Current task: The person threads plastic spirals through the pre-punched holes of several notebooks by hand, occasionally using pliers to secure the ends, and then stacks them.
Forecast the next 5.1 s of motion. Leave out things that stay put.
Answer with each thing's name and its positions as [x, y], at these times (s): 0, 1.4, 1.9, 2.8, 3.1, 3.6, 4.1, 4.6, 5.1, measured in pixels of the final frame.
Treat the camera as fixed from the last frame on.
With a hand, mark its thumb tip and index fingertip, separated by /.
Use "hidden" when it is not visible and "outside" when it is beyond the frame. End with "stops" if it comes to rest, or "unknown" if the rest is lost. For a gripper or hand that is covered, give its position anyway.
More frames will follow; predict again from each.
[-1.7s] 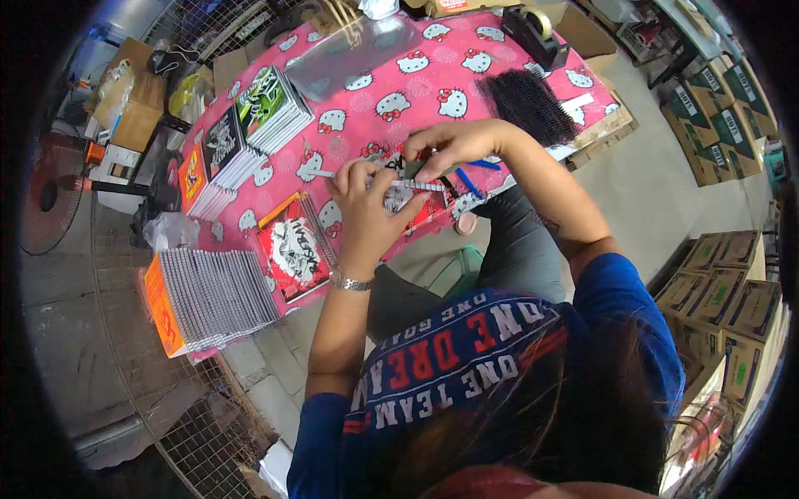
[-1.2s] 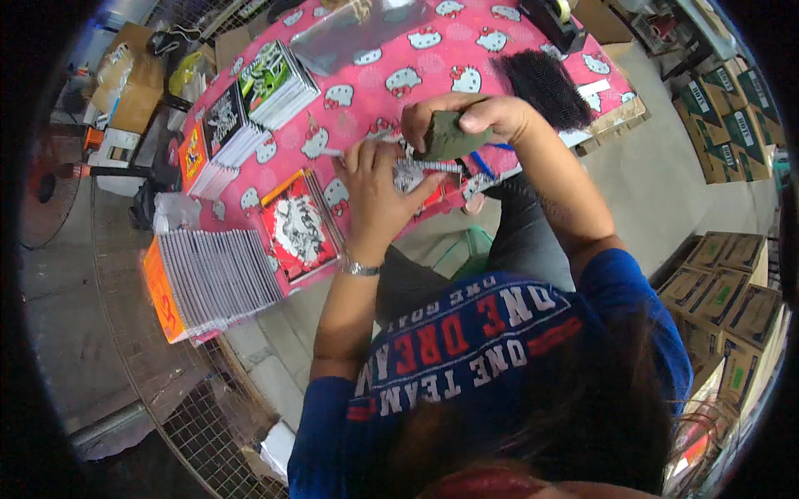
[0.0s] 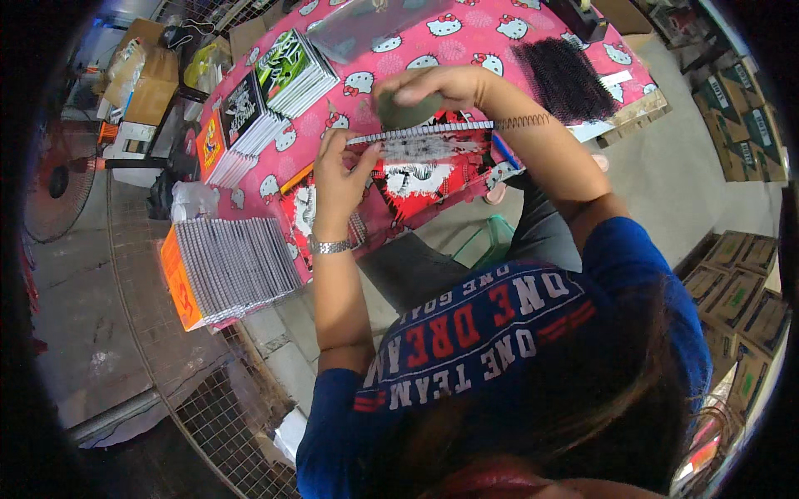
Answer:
red baseball notebook: [424, 143] [395, 118] [400, 115] [321, 217] stops
red baseball notebook: [427, 182] [427, 182] [427, 182] [427, 182] [435, 152] [414, 163] [412, 129] [420, 121] [409, 128]
dark green rubber pad: [406, 109] [481, 81] stops
blue-handled pliers: [504, 150] [423, 163] [380, 180] [526, 142] stops
black plastic spiral: [459, 126] [379, 91] [379, 98] hidden hidden hidden hidden hidden hidden
black plastic spiral: hidden hidden hidden [568, 70] [548, 65] [494, 152] [494, 117] [500, 120] [502, 123]
left hand: [375, 146]/[360, 135] [347, 146]/[346, 142] [346, 156]/[347, 146] [395, 124]/[393, 112] [408, 117]/[408, 110] [419, 143]/[417, 120] [422, 117]/[421, 98] [435, 114]/[425, 103] [438, 115]/[428, 104]
right hand: [393, 100]/[380, 115] [436, 178]/[418, 133] [394, 195]/[374, 164] [563, 52]/[563, 41] [522, 37]/[521, 29] [461, 165]/[469, 116] [466, 105]/[455, 93] [465, 107]/[457, 98] [471, 110]/[457, 99]

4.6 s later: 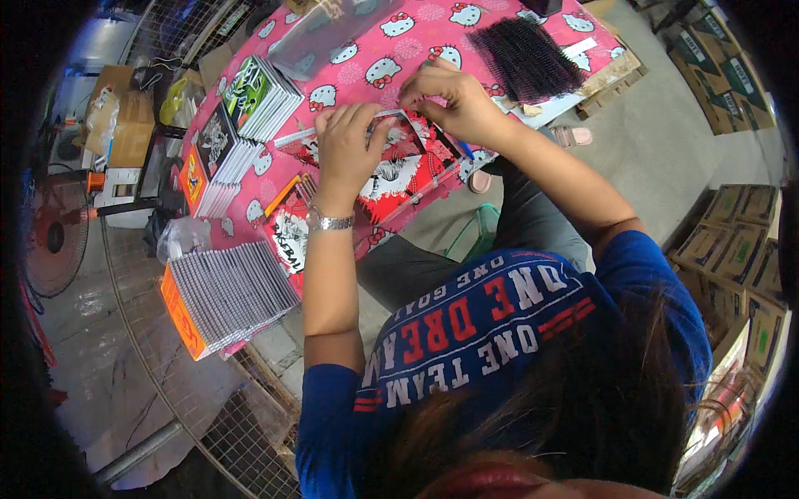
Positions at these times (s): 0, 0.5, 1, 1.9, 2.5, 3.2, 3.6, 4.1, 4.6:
red baseball notebook: [352, 140] [346, 146] [364, 154] [370, 160] [372, 152] [402, 168] [360, 183] [365, 174] [362, 169]
dark green rubber pad: [431, 78] [431, 78] [431, 78] [431, 78] [431, 78] [462, 63] [428, 83] [438, 134] [453, 77]
black plastic spiral: [456, 115] [458, 117] [484, 151] [492, 155] [489, 125] [514, 158] [474, 166] [491, 166] [474, 130]
left hand: [391, 121]/[380, 112] [394, 120]/[383, 111] [408, 150]/[410, 139] [419, 156]/[424, 147] [425, 132]/[426, 114] [440, 158]/[415, 145] [419, 171]/[386, 161] [420, 171]/[387, 158] [415, 155]/[383, 144]
right hand: [419, 108]/[407, 101] [424, 110]/[408, 102] [456, 146]/[438, 142] [472, 151]/[450, 151] [450, 120]/[445, 105] [463, 71]/[468, 47] [432, 86]/[409, 82] [436, 147]/[405, 147] [432, 88]/[437, 55]

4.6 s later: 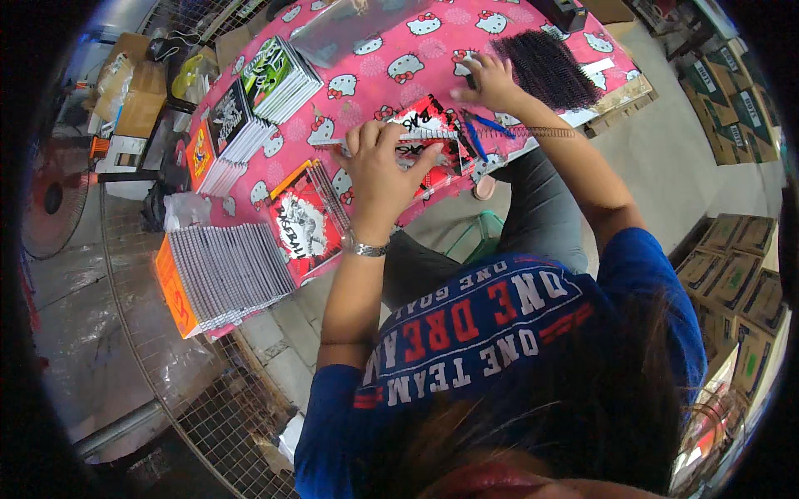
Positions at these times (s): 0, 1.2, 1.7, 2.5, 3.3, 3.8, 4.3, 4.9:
dark green rubber pad: [473, 80] [477, 84] [442, 106] [425, 83] [469, 80] [442, 84] [434, 106] [401, 102]
black plastic spiral: [493, 131] [495, 135] [500, 147] [479, 134] [476, 139] [489, 149] [478, 142] [455, 128]
left hand: [433, 148]/[403, 135] [422, 143]/[401, 126] [414, 148]/[385, 134] [407, 146]/[373, 138] [402, 144]/[373, 134] [399, 154]/[370, 141] [404, 148]/[374, 134] [371, 143]/[346, 135]
right hand: [452, 88]/[460, 57] [463, 81]/[484, 67] [438, 125]/[414, 115] [409, 103]/[415, 90] [417, 142]/[413, 124] [446, 100]/[440, 78] [424, 132]/[401, 124] [408, 101]/[370, 108]

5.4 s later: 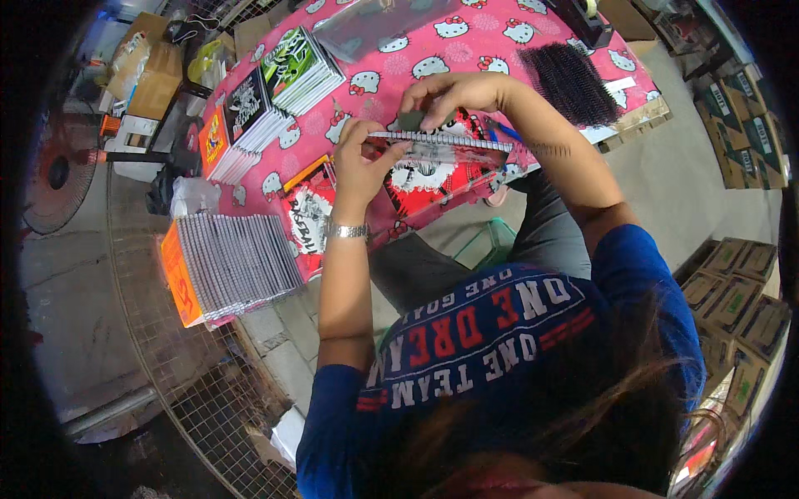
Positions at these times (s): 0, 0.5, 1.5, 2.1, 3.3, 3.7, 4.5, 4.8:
red baseball notebook: [437, 151] [436, 150] [411, 120] [361, 144] [333, 216] stops
red baseball notebook: [432, 177] [432, 177] [432, 177] [432, 177] [416, 151] stops
dark green rubber pad: [413, 119] [407, 102] [497, 88] stops
blue-handled pliers: [501, 132] [487, 142] [458, 162] [469, 145] hidden [550, 134] stops
black plastic spiral: [474, 142] [461, 137] [394, 96] [355, 137] hidden hidden hidden hidden
black plastic spiral: hidden hidden hidden hidden [512, 131] [514, 136] [508, 148] [508, 145]
left hand: [403, 145]/[382, 133] [392, 140]/[369, 119] [365, 143]/[360, 137] [301, 175]/[293, 167] [411, 146]/[422, 128] [433, 147]/[422, 133] unknown
right hand: [428, 114]/[396, 114] [402, 115]/[380, 112] [463, 170]/[463, 125] [469, 161]/[459, 132] [487, 131]/[472, 111] [487, 128]/[472, 113] [488, 143]/[465, 133] [485, 138]/[459, 127]

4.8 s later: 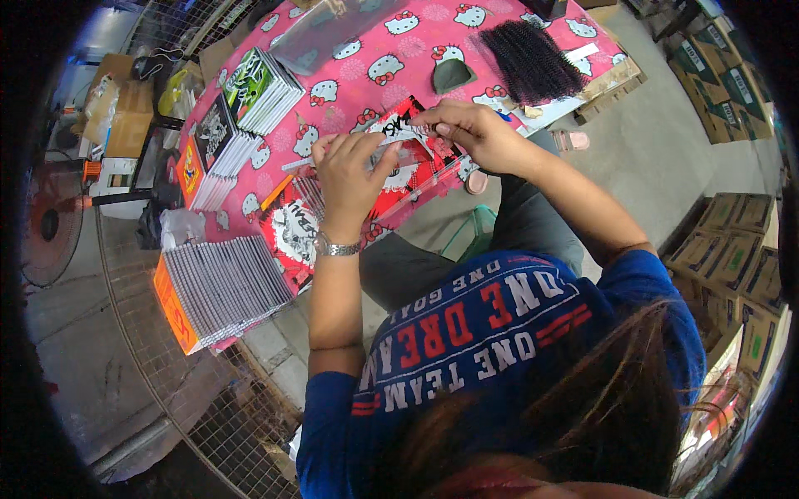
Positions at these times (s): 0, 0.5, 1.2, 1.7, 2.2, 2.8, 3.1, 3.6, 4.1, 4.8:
red baseball notebook: [360, 158] [359, 159] [359, 158] [373, 149] [359, 165] [368, 165] [367, 166] [362, 165] [366, 165] [377, 159]
dark green rubber pad: [452, 76] [452, 76] [452, 76] [460, 74] [444, 84] [434, 124] [406, 139] [384, 121] [361, 135] [356, 134]
black plastic spiral: [464, 131] [465, 128] [457, 127] [459, 159] [454, 158] [462, 167] [456, 164] [447, 152] [420, 142] [416, 134]
left hand: [396, 148]/[381, 139] [397, 147]/[382, 140] [410, 146]/[406, 123] [415, 146]/[409, 128] [391, 163]/[370, 149] [409, 168]/[385, 151] [414, 170]/[377, 134] [386, 166]/[335, 114] [360, 165]/[322, 120] [338, 164]/[327, 158]
right hand: [440, 128]/[412, 122] [447, 130]/[418, 118] [431, 138]/[415, 112] [429, 75]/[427, 69] [438, 100]/[436, 75] [422, 130]/[409, 141] [407, 140]/[393, 139] [384, 123]/[360, 129] [349, 121]/[334, 131] [344, 126]/[329, 128]

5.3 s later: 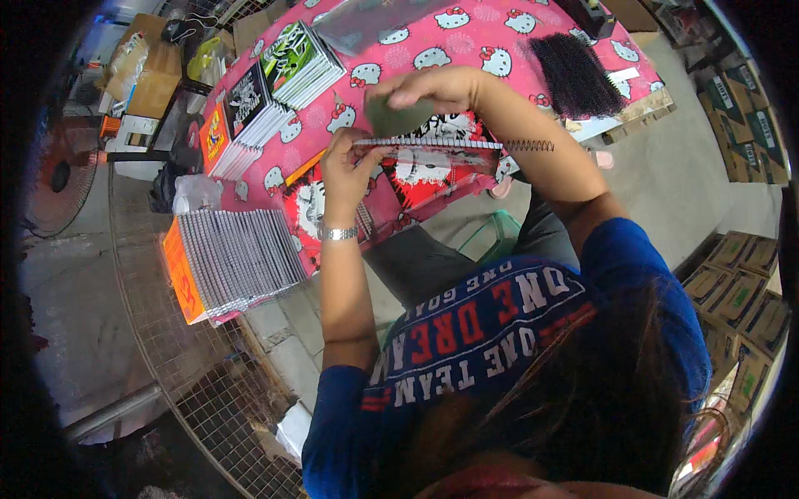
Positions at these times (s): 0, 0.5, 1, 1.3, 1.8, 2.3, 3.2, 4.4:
red baseball notebook: [431, 155] [434, 150] [405, 116] [412, 112] [413, 108] [302, 211] [321, 213] [321, 213]
red baseball notebook: [431, 177] [431, 177] [431, 177] [431, 177] [431, 177] [431, 177] [451, 128] [439, 135]
dark green rubber pad: [399, 115] [395, 114] [492, 84] stops
blue-handled pliers: hidden hidden [512, 127] [467, 139] [385, 168] [506, 120] [516, 131] hidden
black plastic spiral: [458, 143] [443, 138] [390, 93] [392, 87] [389, 92] [322, 188] hidden hidden
black plastic spiral: hidden hidden hidden hidden hidden hidden [534, 76] [522, 136]
left hand: [380, 150]/[369, 137] [385, 144]/[349, 121] [363, 138]/[356, 133] [361, 139]/[361, 140] [356, 153]/[351, 139] [291, 252]/[283, 247] [412, 121]/[411, 106] [451, 136]/[437, 125]
right hand: [379, 113]/[369, 121] [381, 118]/[381, 112] [509, 143]/[516, 111] [475, 154]/[470, 110] [404, 191]/[382, 151] [498, 131]/[501, 110] [521, 79]/[500, 56] [487, 140]/[471, 124]

